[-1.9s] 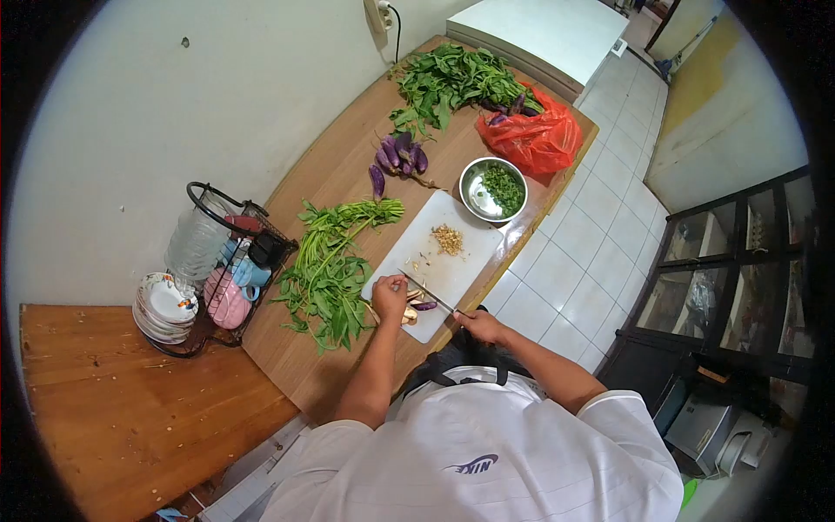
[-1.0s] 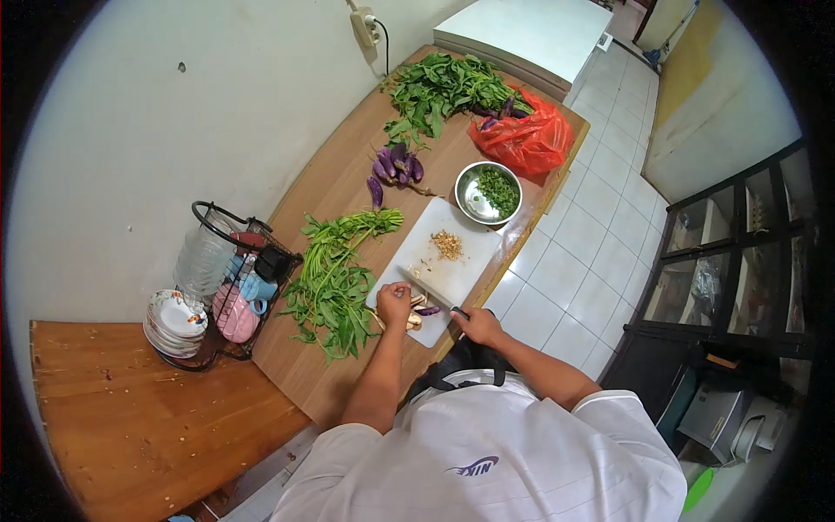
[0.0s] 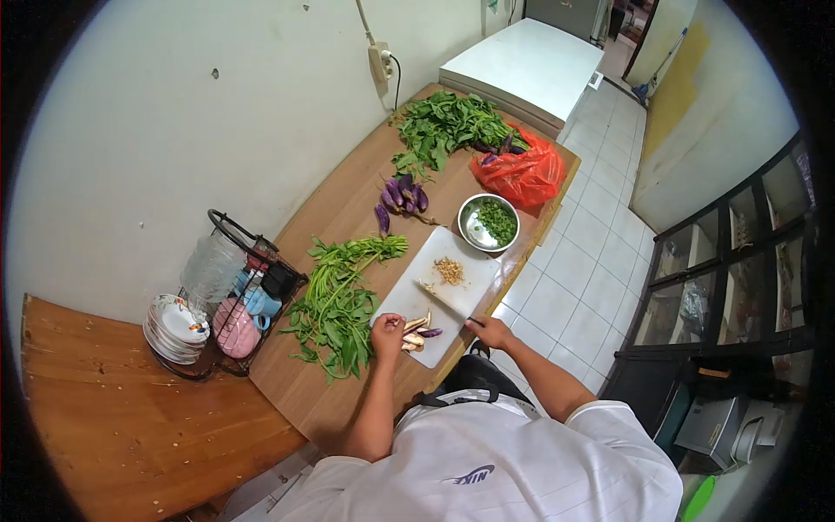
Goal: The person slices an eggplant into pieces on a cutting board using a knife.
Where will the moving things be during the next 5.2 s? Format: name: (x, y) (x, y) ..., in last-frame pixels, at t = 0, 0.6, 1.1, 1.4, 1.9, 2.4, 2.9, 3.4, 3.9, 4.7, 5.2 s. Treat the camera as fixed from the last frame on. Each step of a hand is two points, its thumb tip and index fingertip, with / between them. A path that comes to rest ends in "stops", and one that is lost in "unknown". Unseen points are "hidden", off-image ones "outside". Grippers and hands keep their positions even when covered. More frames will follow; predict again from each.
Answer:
kitchen knife with black handle: (449, 305) (451, 299) (453, 297) (464, 298) (482, 308) (487, 312) (476, 318) (473, 317) (454, 326) (451, 321) (445, 317)
left hand: (403, 319)/(399, 318) (403, 321)/(399, 320) (409, 323)/(404, 323) (454, 295)/(420, 278) (454, 272)/(425, 256) (431, 273)/(427, 272) (429, 320)/(425, 317) (416, 296)/(414, 294) stops
right hand: (466, 324)/(472, 328) (467, 316)/(471, 319) (467, 317)/(476, 323) (477, 330)/(488, 327) (495, 338)/(506, 341) (502, 342)/(510, 347) (493, 347)/(501, 357) (489, 348)/(498, 357) (478, 352)/(486, 354) (473, 342)/(485, 347) (465, 336)/(476, 341)

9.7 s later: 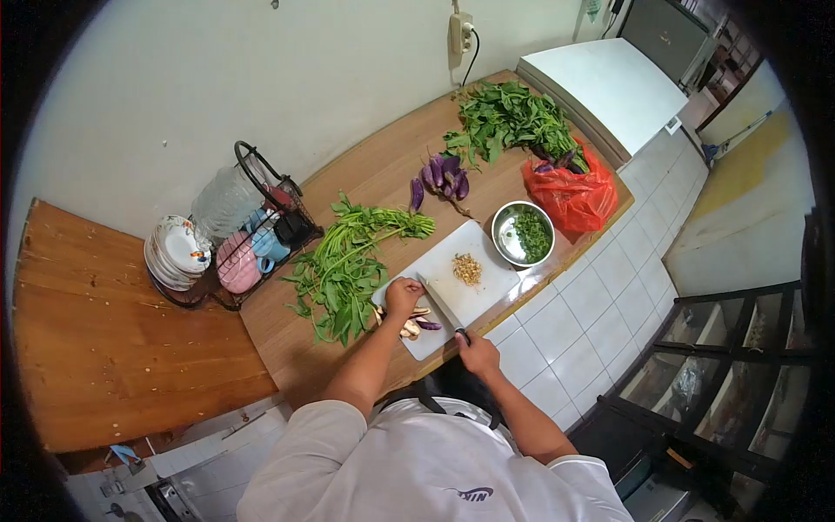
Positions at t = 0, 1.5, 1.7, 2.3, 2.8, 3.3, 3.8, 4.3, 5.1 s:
right hand: (458, 335)/(466, 337) (461, 343)/(468, 346) (455, 342)/(464, 343) (466, 349)/(472, 347) (454, 339)/(462, 339) (459, 347)/(467, 355) (454, 341)/(463, 345) stops

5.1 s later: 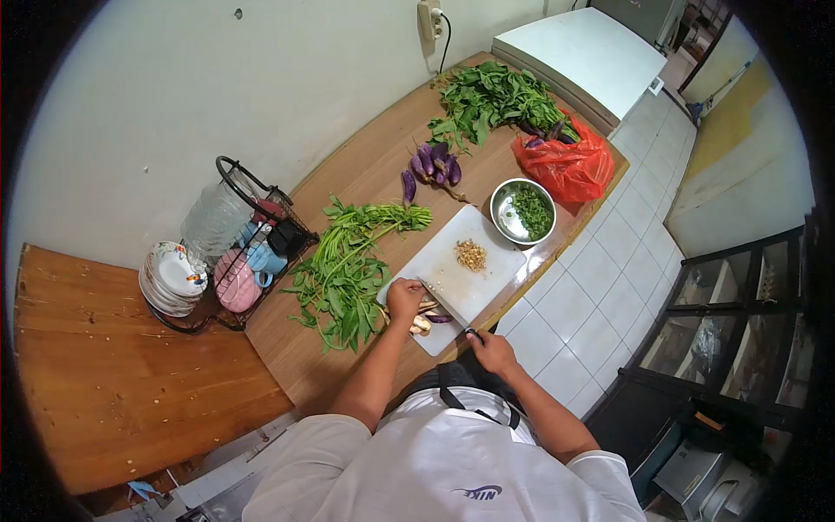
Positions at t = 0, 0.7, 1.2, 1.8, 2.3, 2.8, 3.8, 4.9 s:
kitchen knife with black handle: (449, 311) (451, 309) (452, 311) (455, 309) (454, 312) (469, 294) (494, 290) (504, 305)
left hand: (424, 290)/(418, 286) (426, 289)/(423, 287) (426, 295)/(424, 290) (424, 290)/(420, 287) (423, 290)/(418, 286) (422, 297)/(419, 292) (472, 273)/(444, 260) (450, 262)/(444, 260)
right hand: (470, 335)/(476, 338) (471, 333)/(479, 335) (472, 335)/(477, 338) (475, 334)/(480, 338) (474, 336)/(481, 341) (487, 320)/(493, 321) (508, 322)/(517, 315) (519, 335)/(527, 333)

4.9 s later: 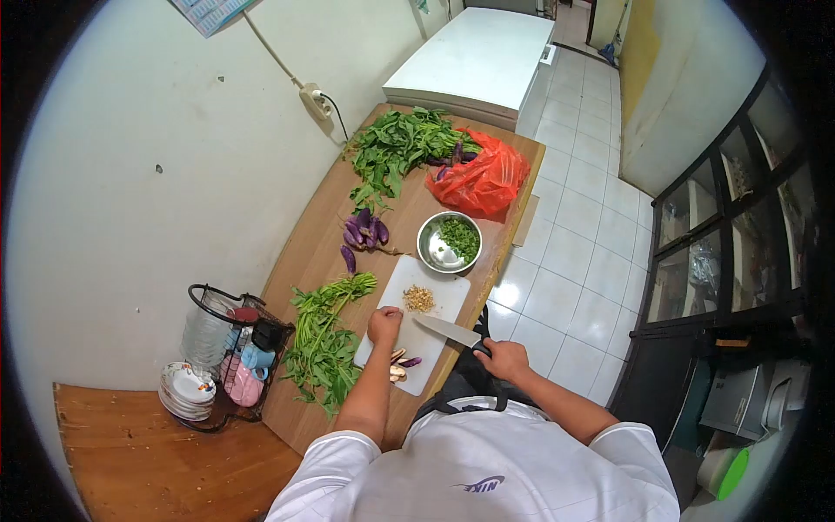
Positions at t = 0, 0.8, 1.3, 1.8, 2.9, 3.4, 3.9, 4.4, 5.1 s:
kitchen knife with black handle: (454, 333) (449, 346) (458, 347) (453, 344) (453, 345) (430, 343) stops
purple-skinned eggplant piece: (411, 361) (411, 361) (411, 361) (411, 361) (408, 330) stops
left hand: (401, 311)/(396, 311) (391, 353)/(390, 349) (401, 325)/(398, 324) (393, 326)/(391, 324) (401, 329)/(396, 321) stops
right hand: (476, 354)/(487, 348) (472, 364)/(483, 357) (480, 368)/(491, 366) (473, 365)/(486, 365) (476, 371)/(485, 379) (453, 359)/(463, 371) (442, 366)/(451, 380) stops

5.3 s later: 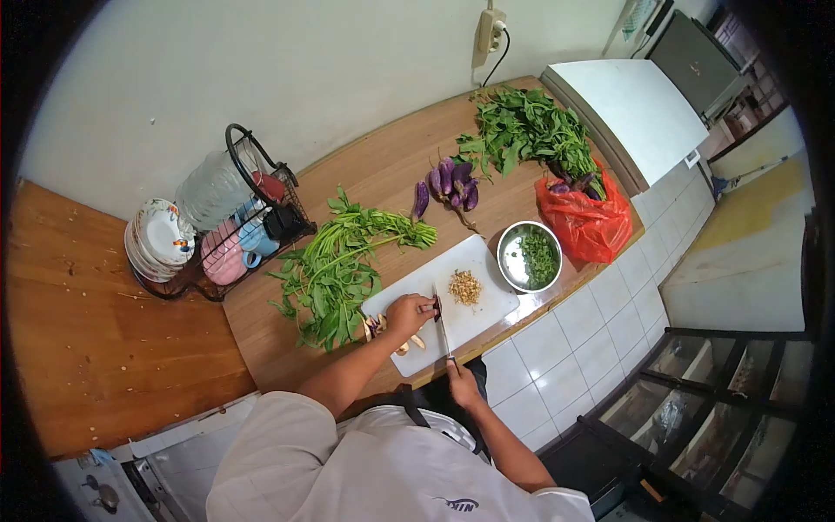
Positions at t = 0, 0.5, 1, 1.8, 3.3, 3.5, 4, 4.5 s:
kitchen knife with black handle: (445, 330) (449, 339) (447, 340) (445, 324) (440, 328) (441, 328) (447, 348) (463, 368)
right hand: (449, 364)/(445, 376) (455, 368)/(456, 374) (456, 371)/(456, 379) (456, 357)/(458, 356) (447, 360)/(449, 365) (447, 355)/(449, 359) (458, 378)/(460, 393) (477, 397)/(479, 414)

